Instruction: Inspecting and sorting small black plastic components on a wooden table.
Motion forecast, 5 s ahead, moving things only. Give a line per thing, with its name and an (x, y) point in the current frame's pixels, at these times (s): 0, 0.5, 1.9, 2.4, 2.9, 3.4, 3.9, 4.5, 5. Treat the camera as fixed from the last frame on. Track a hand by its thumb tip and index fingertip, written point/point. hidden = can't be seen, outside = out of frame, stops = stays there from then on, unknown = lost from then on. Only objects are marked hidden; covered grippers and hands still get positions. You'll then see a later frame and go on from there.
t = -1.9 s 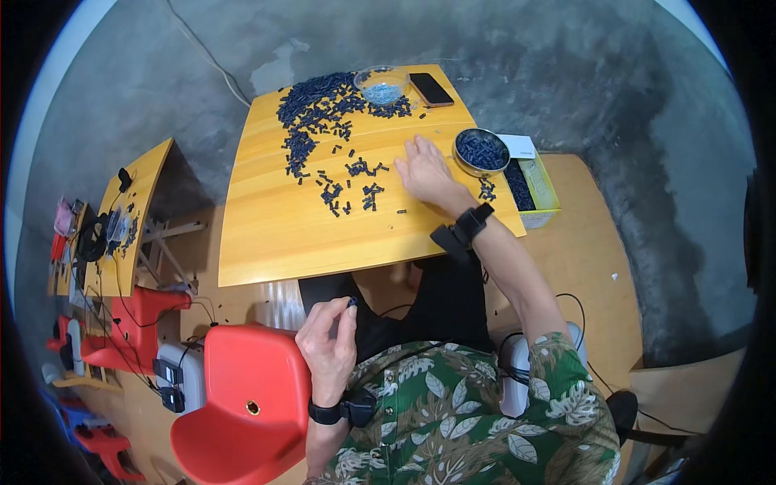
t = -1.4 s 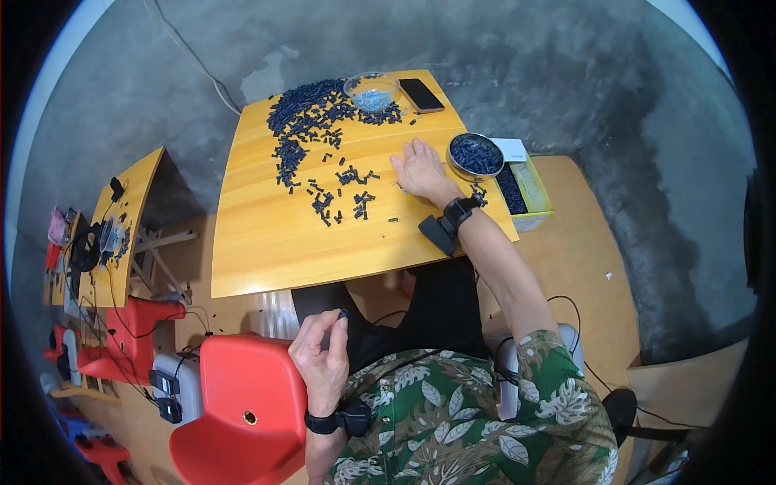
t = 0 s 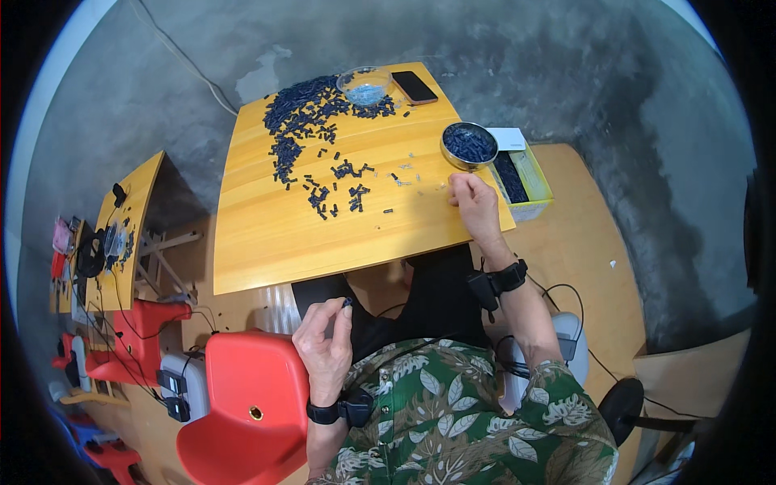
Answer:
small black plastic housing: (348, 302) (349, 301) (355, 302) (360, 304) (372, 319) (356, 307) (354, 306) (353, 308) (355, 312)
small black plastic plug: (388, 211) (388, 211) (388, 211) (388, 211) (388, 211) (388, 211) (388, 209) (360, 306) (361, 309)
tiny clear plastic insert: (440, 186) (443, 186) hidden (363, 302) hidden hidden hidden hidden hidden
left hand: (345, 306)/(343, 304) (348, 306)/(343, 303) (353, 307)/(349, 300) (357, 309)/(353, 302) (368, 323)/(367, 315) (357, 313)/(352, 308) stops
right hand: (458, 180)/(451, 178) (449, 191)/(448, 192) (375, 282)/(361, 277) (372, 303)/(365, 294) (373, 316)/(375, 310) (372, 284)/(376, 285) (392, 211)/(392, 204) (372, 304)/(366, 296) (373, 310)/(370, 304)

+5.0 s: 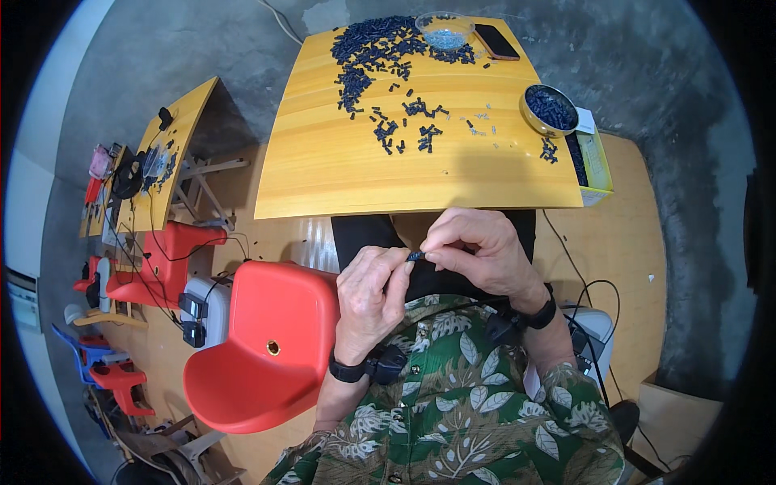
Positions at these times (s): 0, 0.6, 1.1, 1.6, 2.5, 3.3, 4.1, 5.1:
left hand: (407, 259)/(404, 255) (411, 261)/(407, 258) (409, 257)/(408, 251) (405, 259)/(403, 253) (407, 259)/(405, 251) (412, 257)/(409, 251) (413, 255)/(410, 250) (425, 270)/(427, 259)
right hand: (431, 258)/(430, 251) (430, 257)/(422, 251) (433, 243)/(428, 248) (429, 243)/(423, 246) (434, 235)/(419, 245) (428, 242)/(424, 250) (431, 232)/(422, 243) (431, 263)/(401, 266)

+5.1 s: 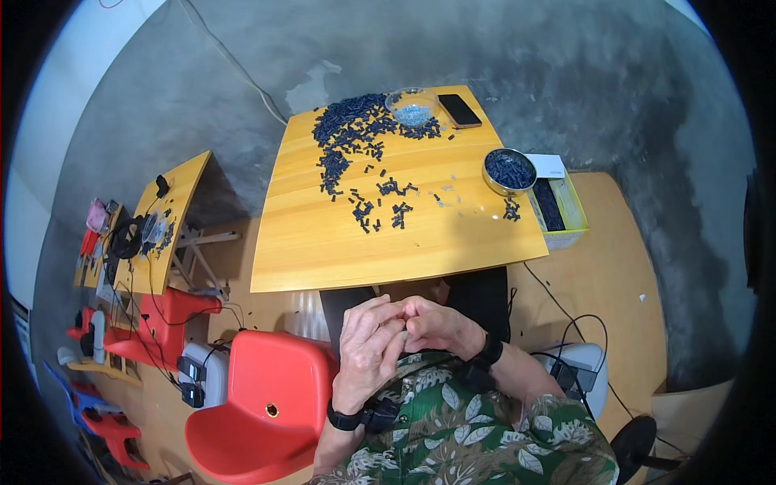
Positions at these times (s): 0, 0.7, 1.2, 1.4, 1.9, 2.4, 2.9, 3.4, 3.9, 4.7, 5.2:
left hand: (403, 332)/(403, 323) (404, 334)/(404, 325) (383, 321)/(381, 309) (382, 319)/(382, 309) (384, 321)/(383, 311) (368, 305)/(359, 291) (372, 311)/(366, 299) (378, 309)/(373, 297) (368, 306)/(365, 295) (375, 316)/(373, 307) (373, 319)/(373, 310)
right hand: (407, 325)/(382, 330) (398, 328)/(385, 331) (475, 200)/(477, 201) (504, 166)/(507, 163) (420, 206)/(422, 207) (412, 181)/(412, 183) (402, 184)/(405, 184) (405, 190)/(403, 186) (383, 216)/(378, 217) (391, 305)/(380, 298) (388, 322)/(378, 307)

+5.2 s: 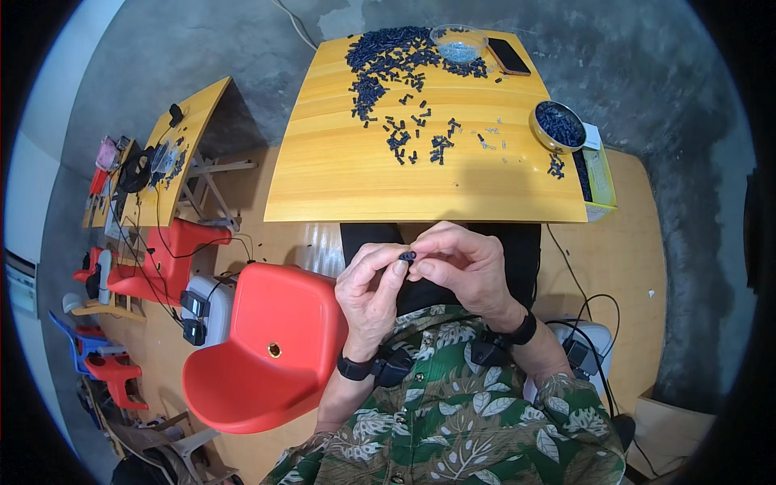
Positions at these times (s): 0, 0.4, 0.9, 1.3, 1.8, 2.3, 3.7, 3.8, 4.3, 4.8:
small black plastic plug: hidden hidden hidden hidden hidden (441, 161) (441, 161) (441, 161) (440, 161) (430, 224)
tiny clear plastic insert: hidden hidden (511, 160) (501, 158) (475, 189) (420, 252) hidden hidden hidden hidden
right hand: (423, 266)/(414, 247) (421, 254)/(417, 250) (454, 209)/(454, 210) (506, 158)/(507, 161) (465, 199)/(457, 193) (432, 250)/(426, 244) (422, 257)/(416, 257) (419, 251)/(415, 255) (436, 164)/(448, 162) (442, 219)/(439, 215)

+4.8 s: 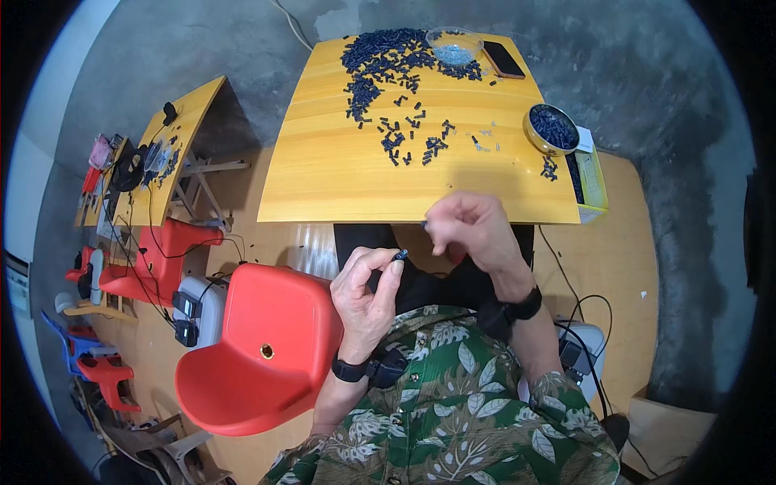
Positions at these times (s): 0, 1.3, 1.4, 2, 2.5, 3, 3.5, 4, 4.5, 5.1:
small black plastic plug: (426, 224) (425, 258) (426, 257) (424, 262) (423, 263) (418, 260) stops
right hand: (437, 219)/(433, 216) (432, 255)/(429, 255) (435, 252)/(431, 253) (432, 257)/(430, 259) (429, 262)/(428, 265) (424, 258)/(423, 262) (428, 241)/(414, 253) (423, 250)/(415, 249) (421, 245)/(424, 257) (425, 255)/(421, 256)

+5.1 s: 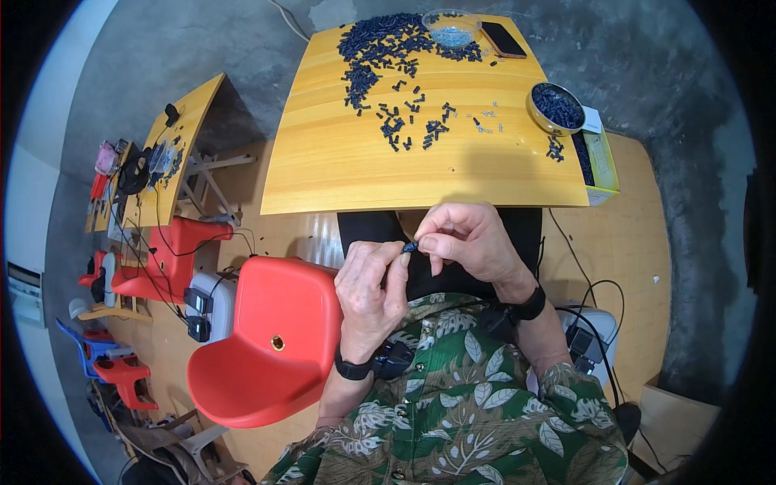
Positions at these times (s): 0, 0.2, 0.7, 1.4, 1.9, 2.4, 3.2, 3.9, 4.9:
left hand: (403, 255)/(400, 248) (405, 252)/(402, 247) (404, 254)/(401, 249) (407, 255)/(403, 249) (405, 255)/(400, 247) (410, 256)/(408, 250) (412, 265)/(412, 259) (417, 264)/(415, 259) (422, 264)/(420, 256)
right hand: (425, 241)/(421, 242) (425, 243)/(420, 242) (432, 230)/(427, 234) (424, 242)/(424, 247) (428, 228)/(419, 237) (424, 233)/(407, 256) (410, 261)/(402, 268) (412, 261)/(389, 258) (403, 261)/(390, 269)

